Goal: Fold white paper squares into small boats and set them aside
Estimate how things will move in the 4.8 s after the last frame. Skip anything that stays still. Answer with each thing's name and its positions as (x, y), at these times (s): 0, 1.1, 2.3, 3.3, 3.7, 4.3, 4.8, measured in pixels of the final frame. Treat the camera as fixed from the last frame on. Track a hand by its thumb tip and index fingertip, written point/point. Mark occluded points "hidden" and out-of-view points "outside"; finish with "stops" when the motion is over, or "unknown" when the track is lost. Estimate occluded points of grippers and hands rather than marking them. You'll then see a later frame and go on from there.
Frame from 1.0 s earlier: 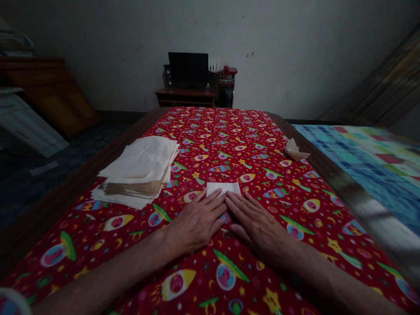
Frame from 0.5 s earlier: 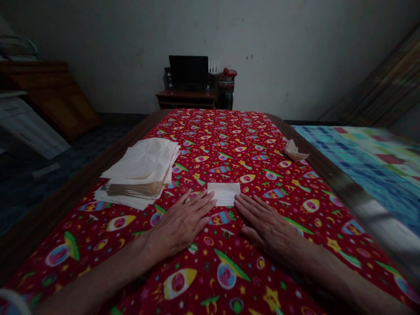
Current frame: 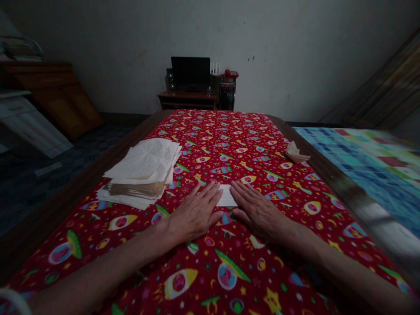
left hand: (223, 214)/(224, 193) (210, 207)/(216, 184) (221, 210)/(219, 218) (219, 209)/(217, 214) (220, 203)/(216, 208) (219, 200)/(214, 204) (219, 201)/(214, 203)
right hand: (234, 213)/(230, 191) (237, 204)/(242, 202) (239, 214)/(241, 221) (240, 216)/(239, 219) (238, 214)/(239, 217) (237, 209)/(243, 216) (237, 209)/(243, 214)

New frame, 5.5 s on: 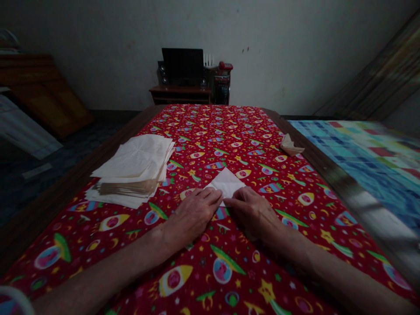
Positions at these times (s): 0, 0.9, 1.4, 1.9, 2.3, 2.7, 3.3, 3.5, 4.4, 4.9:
white folded paper: (225, 186) (225, 190) (225, 190) (226, 188) (226, 190) (231, 201) (228, 198) (229, 197) (223, 182) (223, 181)
left hand: (213, 208)/(223, 202) (192, 213)/(218, 207) (192, 211)/(207, 210) (217, 212)/(225, 207) (212, 204)/(220, 200) (214, 212)/(224, 207) (218, 219)/(225, 208) (217, 213)/(221, 204) (213, 199)/(224, 191) (212, 204)/(224, 197)
right hand: (235, 208)/(226, 207) (246, 224)/(234, 215) (245, 223)/(235, 217) (249, 201)/(240, 182) (246, 197)/(241, 192) (243, 222)/(239, 232) (242, 228)/(229, 217) (241, 223)/(230, 214) (232, 190)/(235, 198) (232, 190)/(236, 195)

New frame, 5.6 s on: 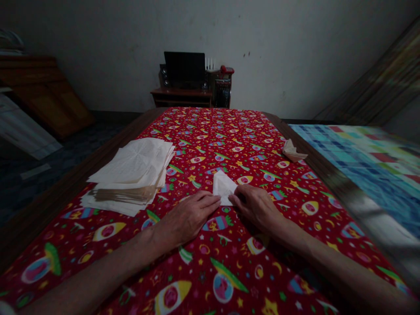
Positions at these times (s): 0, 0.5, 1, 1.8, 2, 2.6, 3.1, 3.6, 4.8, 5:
left hand: (211, 214)/(224, 204) (208, 214)/(224, 205) (210, 215)/(226, 205) (204, 215)/(221, 207) (204, 214)/(218, 209) (210, 209)/(223, 203) (207, 210)/(224, 201) (225, 196)/(222, 197) (223, 195)/(228, 179) (223, 194)/(225, 179)
right hand: (233, 197)/(238, 203) (232, 197)/(238, 202) (234, 224)/(222, 211) (244, 226)/(232, 213) (244, 225)/(231, 214) (233, 226)/(223, 204) (238, 225)/(232, 207) (243, 208)/(246, 211) (244, 207)/(246, 198) (243, 208)/(246, 198)

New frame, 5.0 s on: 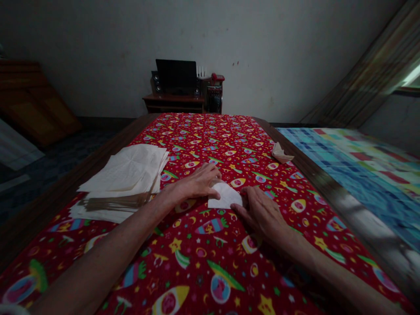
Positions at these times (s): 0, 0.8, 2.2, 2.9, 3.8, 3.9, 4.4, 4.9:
white folded paper: (224, 197) (223, 195) (223, 192) (223, 195) (224, 196) (224, 197) (228, 185) (222, 201)
left hand: (218, 197)/(219, 182) (218, 195)/(218, 185) (219, 213)/(227, 199) (215, 185)/(215, 185) (212, 190)/(225, 173) (210, 189)/(224, 174) (212, 183)/(222, 177) (209, 210)/(213, 207)
right hand: (237, 209)/(240, 199) (238, 203)/(238, 208) (232, 215)/(233, 213) (237, 210)/(242, 215) (235, 207)/(239, 196) (235, 206)/(240, 201) (244, 191)/(240, 191) (238, 212)/(237, 214)

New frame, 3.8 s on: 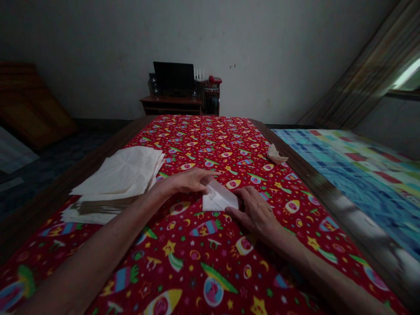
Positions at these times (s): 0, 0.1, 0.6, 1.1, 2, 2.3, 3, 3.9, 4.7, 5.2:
white folded paper: (219, 198) (219, 198) (222, 187) (217, 203) (216, 198) (216, 199) (216, 197) (216, 199) (210, 189) (210, 190)
left hand: (207, 192)/(220, 175) (206, 191)/(219, 176) (207, 185)/(216, 179) (204, 212)/(208, 209) (202, 198)/(195, 205) (199, 199)/(195, 199) (222, 229)/(228, 207) (191, 219)/(202, 205) (191, 198)/(192, 182) (212, 195)/(211, 195)
right hand: (230, 208)/(234, 198) (230, 208)/(235, 203) (238, 193)/(235, 193) (233, 213)/(232, 215) (233, 202)/(238, 209) (232, 202)/(238, 208) (233, 201)/(233, 198) (242, 223)/(231, 213) (223, 202)/(226, 205) (220, 203)/(223, 210)

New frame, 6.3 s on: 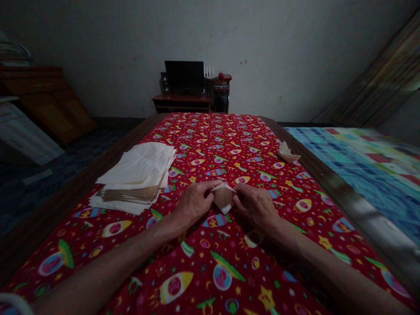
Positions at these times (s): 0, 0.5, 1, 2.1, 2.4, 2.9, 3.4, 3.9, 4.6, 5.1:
left hand: (212, 193)/(224, 183) (210, 196)/(222, 187) (212, 204)/(224, 197) (218, 212)/(223, 211) (216, 214)/(225, 214) (212, 202)/(213, 201) (211, 196)/(209, 198) (212, 196)/(209, 201) (210, 198)/(211, 190) (209, 202)/(225, 197)
right hand: (237, 196)/(236, 196) (233, 194)/(228, 193) (233, 201)/(230, 199) (233, 209)/(228, 205) (233, 208)/(227, 205) (233, 205)/(229, 204) (234, 196)/(235, 203) (234, 196)/(237, 201) (232, 195)/(238, 199) (238, 193)/(240, 195)

